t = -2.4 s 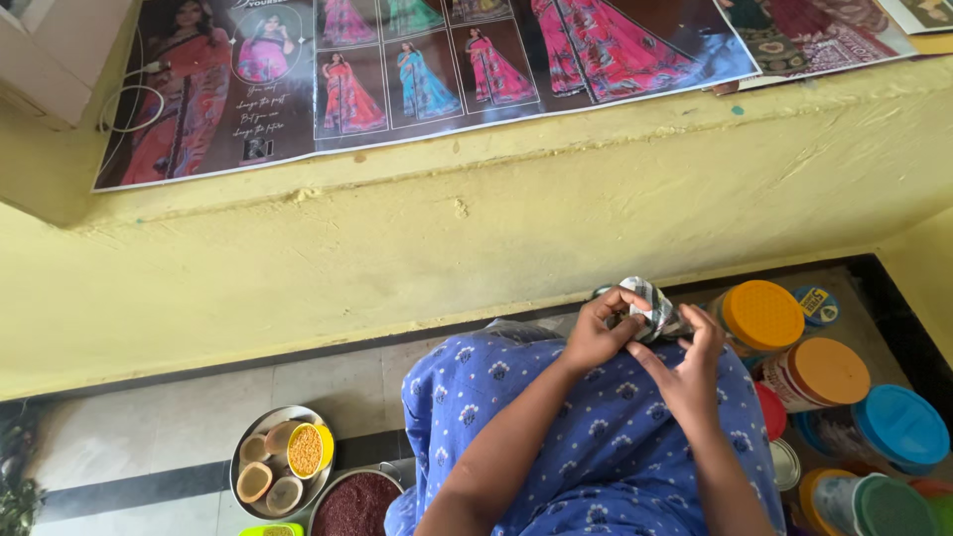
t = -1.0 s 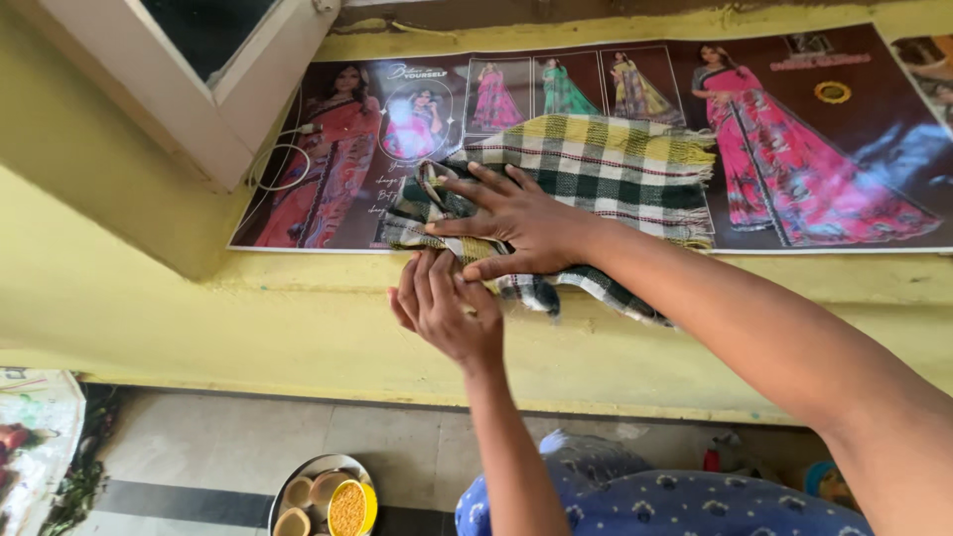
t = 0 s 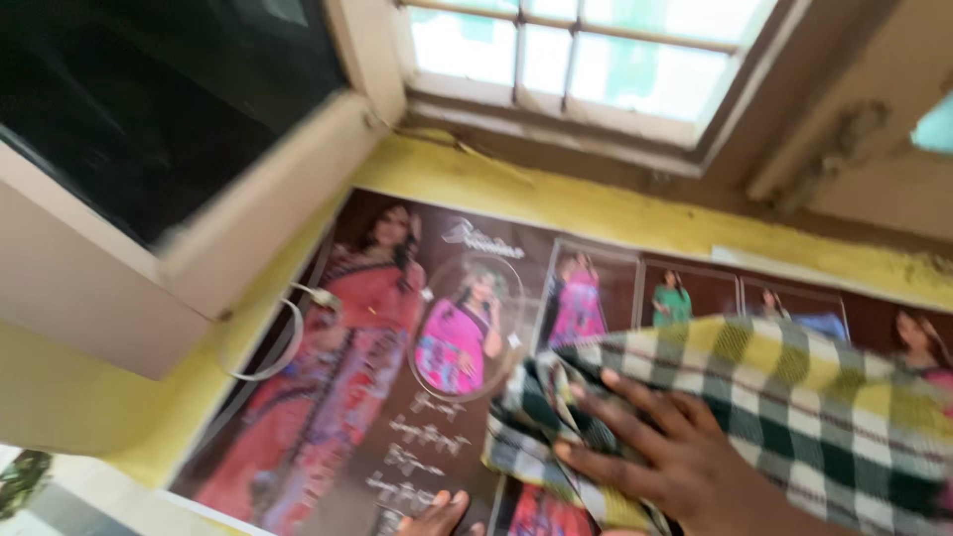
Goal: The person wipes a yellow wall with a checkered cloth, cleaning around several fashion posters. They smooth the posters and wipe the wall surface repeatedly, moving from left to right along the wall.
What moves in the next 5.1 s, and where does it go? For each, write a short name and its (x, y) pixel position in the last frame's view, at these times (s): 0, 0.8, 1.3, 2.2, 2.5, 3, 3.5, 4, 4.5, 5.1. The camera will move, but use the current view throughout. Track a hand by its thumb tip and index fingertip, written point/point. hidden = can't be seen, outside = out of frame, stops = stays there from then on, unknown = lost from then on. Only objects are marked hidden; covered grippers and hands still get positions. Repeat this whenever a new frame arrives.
green, yellow and white checkered cloth: (722, 417) (920, 417) outside (852, 502) (724, 533) outside stops
wooden-framed glass window shutter: (171, 141) (171, 141) (171, 141) (171, 141) (171, 141) (187, 66) outside outside outside outside
coiled white cable: (272, 332) (417, 327) hidden hidden hidden hidden hidden hidden hidden hidden
left hand: (469, 515)/(465, 489) (422, 372)/(418, 329) outside outside outside outside outside outside outside outside
right hand: (601, 522)/(566, 443) (747, 502)/(706, 414) outside/(738, 478) outside/(575, 531) outside outside outside/(661, 499) (881, 119)/outside outside outside

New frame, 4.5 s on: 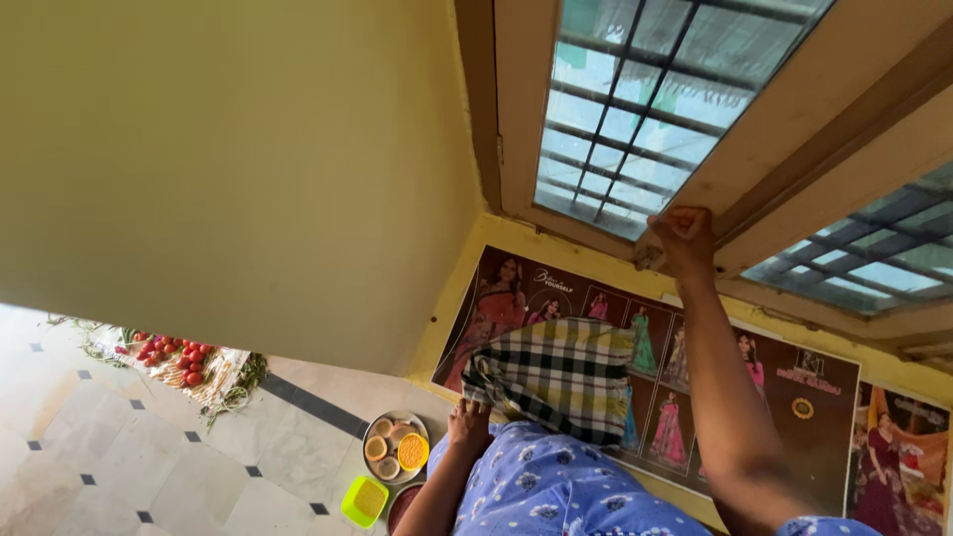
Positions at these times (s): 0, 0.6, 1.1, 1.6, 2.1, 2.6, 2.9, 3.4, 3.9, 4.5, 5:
green, yellow and white checkered cloth: (551, 375) (551, 375) (551, 375) (558, 361) (562, 364) (559, 377) (559, 374) (539, 366) (542, 338) (485, 329) (536, 256)
wooden-framed glass window shutter: (648, 112) (625, 142) (622, 128) stops
left hand: (492, 435)/(490, 398) (480, 420)/(486, 397) (487, 415)/(490, 398) (480, 428)/(487, 390) (485, 420)/(489, 383) (465, 421)/(474, 403) (454, 415)/(470, 399) (463, 406)/(473, 395) (450, 405)/(474, 395) (459, 410)/(474, 403) (455, 383)/(475, 368)
right hand: (653, 219)/(676, 213) (646, 234)/(677, 212) (532, 388)/(533, 358) (525, 422)/(504, 402) (530, 418)/(509, 401) (533, 449)/(509, 422) (512, 437)/(487, 403) (466, 418)/(455, 387) (493, 354)/(485, 336) (452, 403)/(425, 371) (479, 251)/(483, 224)

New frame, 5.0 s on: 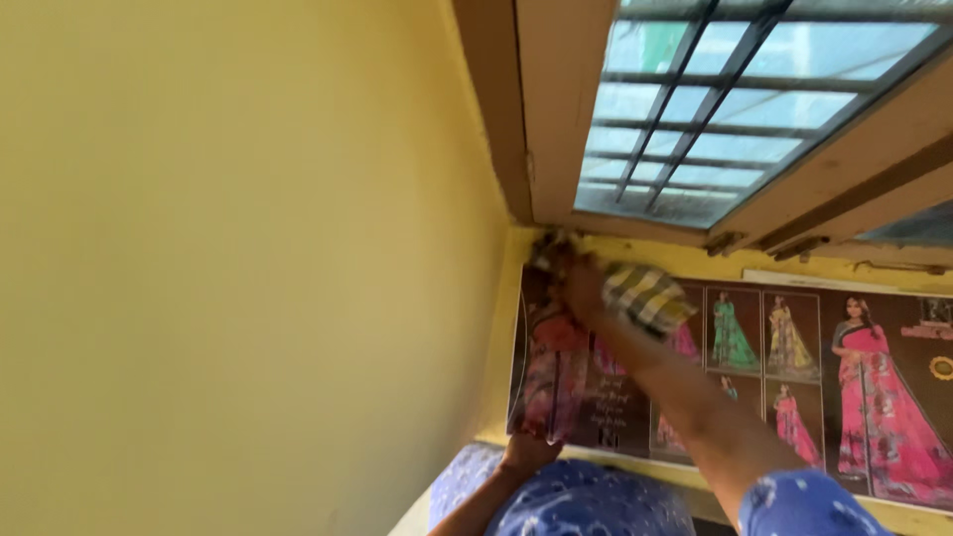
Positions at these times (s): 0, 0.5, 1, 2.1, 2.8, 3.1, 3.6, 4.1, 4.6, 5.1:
green, yellow and white checkered cloth: (618, 286) (628, 275) (750, 360) (726, 365) (737, 424) (741, 394) (650, 406) (784, 424) (659, 402) (807, 434)
left hand: (549, 430)/(567, 410) (546, 383)/(553, 352) (544, 381)/(554, 351) (545, 380)/(554, 348) (523, 390)/(525, 353) (525, 424)/(525, 364) (517, 419)/(520, 368) (521, 416)/(524, 362) (537, 391)/(547, 367) (541, 389)/(550, 364)
right hand: (545, 282)/(543, 252) (566, 273)/(561, 246) (702, 315)/(726, 290) (696, 343)/(731, 309) (700, 402)/(717, 364) (710, 399)/(732, 374) (635, 433)/(635, 404) (755, 435)/(785, 402) (618, 430)/(618, 395) (801, 440)/(808, 413)

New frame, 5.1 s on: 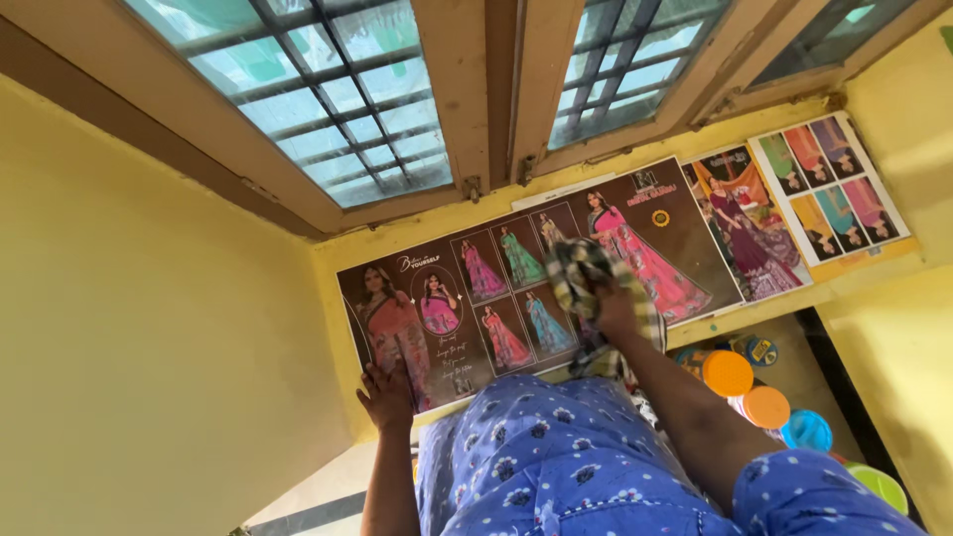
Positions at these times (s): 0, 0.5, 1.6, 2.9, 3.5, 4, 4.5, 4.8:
green, yellow and white checkered cloth: (599, 298) (519, 283) (621, 187) (511, 348) (725, 215) (534, 344) (763, 281) (600, 313)
left hand: (396, 378)/(395, 354) (481, 349)/(453, 314) (461, 353)/(445, 304) (454, 352)/(438, 305) (464, 368)/(438, 313) stops
right hand: (596, 305)/(592, 282) (495, 340)/(493, 294) (613, 190)/(613, 178) (529, 320)/(508, 311) (675, 230)/(672, 213) (558, 367)/(548, 364) (733, 283)/(757, 255) (628, 342)/(620, 310)

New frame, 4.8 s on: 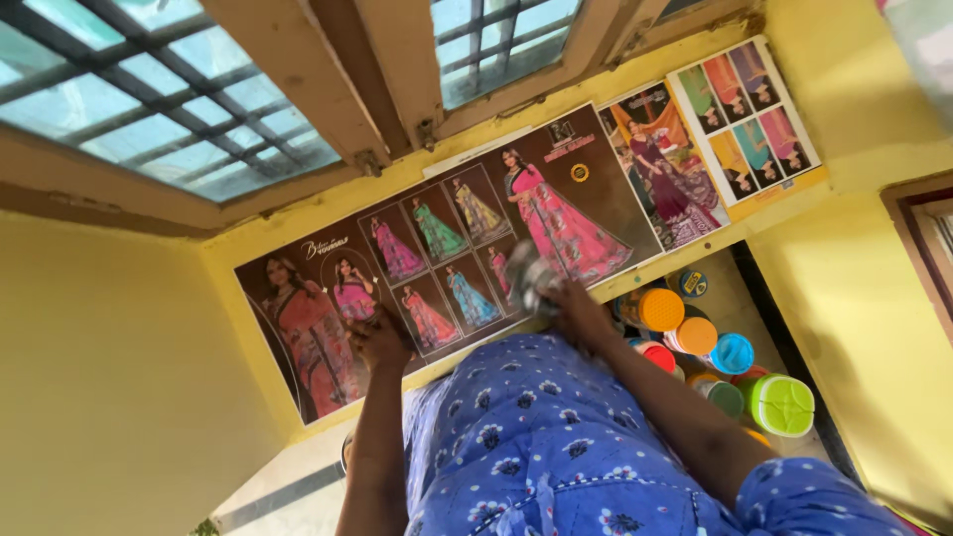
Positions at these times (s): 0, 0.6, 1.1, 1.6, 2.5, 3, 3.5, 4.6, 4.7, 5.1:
green, yellow and white checkered cloth: (536, 283) (642, 242) (614, 260) (533, 313) (638, 315) (537, 322) (434, 296) (360, 288) (361, 323) (332, 277)
large brown saree poster: (459, 256) (459, 256) (459, 256) (459, 256) (443, 221) (421, 214) (407, 225) (399, 213) (399, 210) (393, 219)
white sheet of paper: hidden hidden hidden hidden hidden (401, 299) (401, 299) (386, 333) (386, 330) (342, 343)
left hand: (406, 348)/(372, 301) (404, 340)/(370, 296) (398, 342)/(371, 302) (434, 340)/(415, 310) (455, 327)/(465, 312) (319, 304)/(342, 266) (312, 303)/(340, 268) (286, 299)/(316, 256) (286, 296)/(315, 254) (294, 292)/(322, 258)
right hand: (566, 308)/(555, 278) (628, 262)/(657, 218) (591, 275)/(628, 232) (553, 330)/(553, 301) (646, 312)/(626, 306) (549, 309)/(542, 300) (465, 267)/(468, 253) (408, 286)/(390, 290) (420, 312)/(407, 319) (334, 240)/(336, 225)

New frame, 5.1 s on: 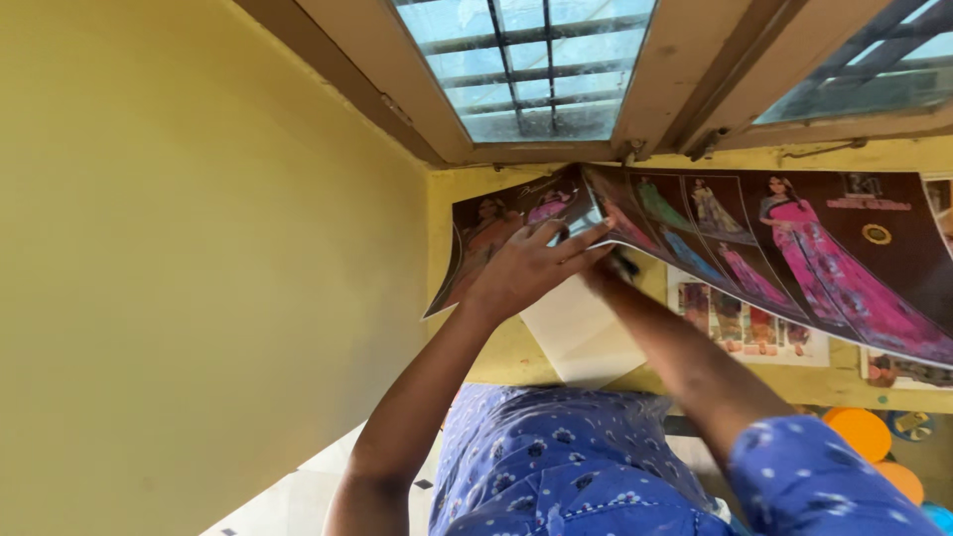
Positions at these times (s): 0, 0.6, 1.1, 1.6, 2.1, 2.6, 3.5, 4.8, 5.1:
green, yellow and white checkered cloth: (621, 265) (527, 349) (526, 319) (674, 306) (680, 321) (680, 321) (680, 321) (664, 420) (671, 418)
large brown saree poster: (685, 231) (680, 230) (676, 239) (682, 243) (677, 244) (672, 243) (690, 254) (675, 259) (674, 263)
white sheet of paper: (584, 328) (584, 328) (584, 328) (584, 328) (580, 339) (614, 343) (634, 299) hidden hidden
left hand: (559, 261)/(609, 241) (563, 271)/(605, 247) (563, 272)/(606, 256) (567, 276)/(610, 260) (574, 286)/(609, 271) (594, 321)/(605, 268) (573, 288)/(589, 267) (573, 358)/(583, 323) (565, 345)/(587, 324)
right hand: (574, 224)/(583, 211) (549, 341)/(535, 336) (497, 353)/(489, 352) (612, 287)/(601, 270) (578, 315)/(607, 252) (611, 289)/(618, 248) (608, 277)/(600, 243) (694, 463)/(673, 432) (695, 463)/(680, 432)

